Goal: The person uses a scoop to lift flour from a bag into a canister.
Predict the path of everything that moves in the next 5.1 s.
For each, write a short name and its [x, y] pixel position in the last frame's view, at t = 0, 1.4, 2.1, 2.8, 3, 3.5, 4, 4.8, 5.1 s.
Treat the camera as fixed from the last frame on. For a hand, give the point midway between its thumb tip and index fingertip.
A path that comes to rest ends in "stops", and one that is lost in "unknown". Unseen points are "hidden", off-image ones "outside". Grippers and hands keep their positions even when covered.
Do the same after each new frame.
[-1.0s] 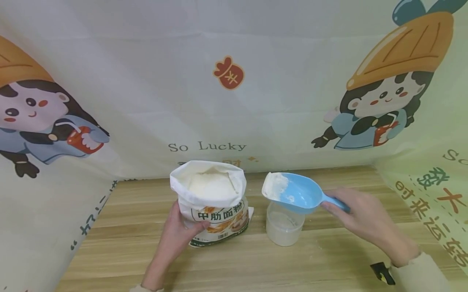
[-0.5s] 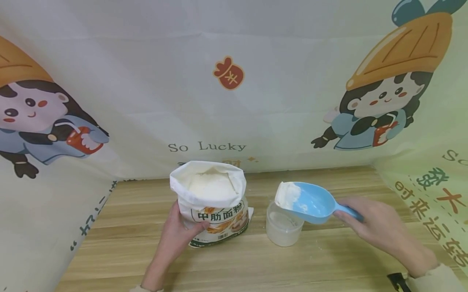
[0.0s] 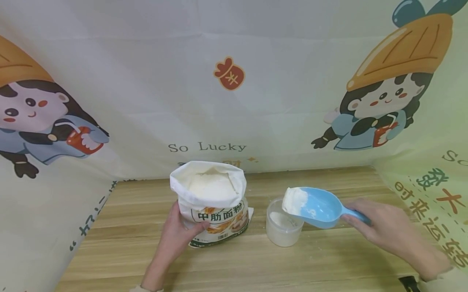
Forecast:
blue plastic scoop: [318, 207] [320, 212] [316, 209] [311, 207] [310, 206] [307, 205] [305, 202] [309, 206] [307, 201]
right hand: [328, 210] [328, 210] [325, 206] [320, 202] [317, 201] [314, 200] [316, 197] [320, 205] [321, 201]

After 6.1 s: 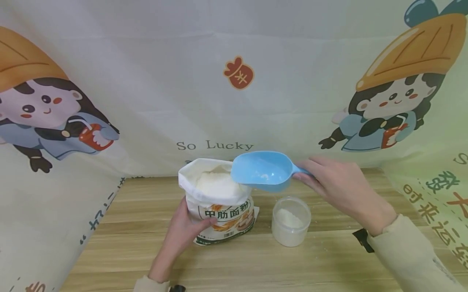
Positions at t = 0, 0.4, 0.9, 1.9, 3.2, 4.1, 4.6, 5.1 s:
blue plastic scoop: [266, 170] [253, 168] [242, 170] [238, 179] [224, 186] [221, 186] stops
right hand: [286, 174] [272, 164] [258, 163] [256, 167] [240, 176] [231, 180] [232, 182] [234, 184]

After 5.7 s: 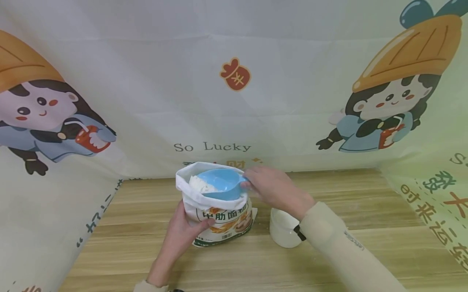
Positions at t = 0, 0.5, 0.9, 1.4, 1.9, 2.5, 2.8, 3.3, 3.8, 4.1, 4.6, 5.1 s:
blue plastic scoop: [222, 183] [226, 182] [230, 181] [236, 181] [238, 180] [246, 180] [253, 180] [266, 183] [284, 189] [296, 194] [316, 204] [324, 208]
right hand: [238, 184] [242, 181] [247, 181] [253, 181] [256, 181] [263, 183] [270, 184] [282, 187] [299, 196] [309, 201] [328, 208] [334, 210]

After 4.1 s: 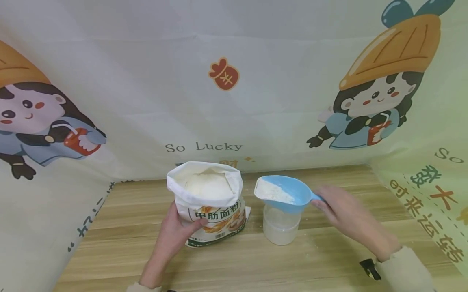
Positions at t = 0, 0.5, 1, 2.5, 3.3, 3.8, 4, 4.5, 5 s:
blue plastic scoop: [288, 192] [308, 201] [315, 205] [313, 205] [311, 203] [307, 202] [306, 202] [301, 202] [298, 200]
right hand: [301, 198] [319, 205] [325, 206] [324, 199] [318, 195] [311, 194] [310, 194] [308, 190] [306, 190]

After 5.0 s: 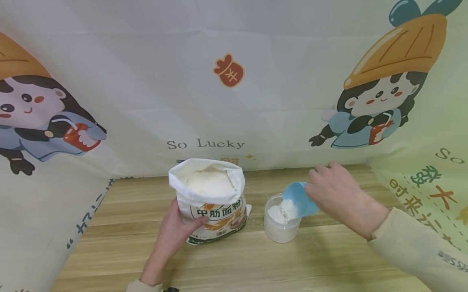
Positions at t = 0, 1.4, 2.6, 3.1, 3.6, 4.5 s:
blue plastic scoop: [300, 199] [299, 192] [250, 171] [240, 172] [238, 180] [230, 189]
left hand: [196, 202] [196, 202] [197, 204] [205, 204] stops
right hand: [308, 189] [314, 190] [269, 173] [261, 170] [251, 172] [244, 178]

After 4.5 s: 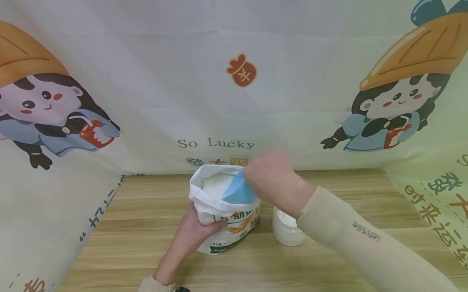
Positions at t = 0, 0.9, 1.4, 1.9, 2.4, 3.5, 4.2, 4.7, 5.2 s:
blue plastic scoop: [240, 189] [233, 187] [230, 186] [230, 185] [229, 182] [233, 180] [238, 177] [244, 173] [252, 173]
right hand: [254, 179] [241, 184] [239, 184] [238, 183] [240, 182] [249, 182] [255, 179] [261, 177] [270, 178]

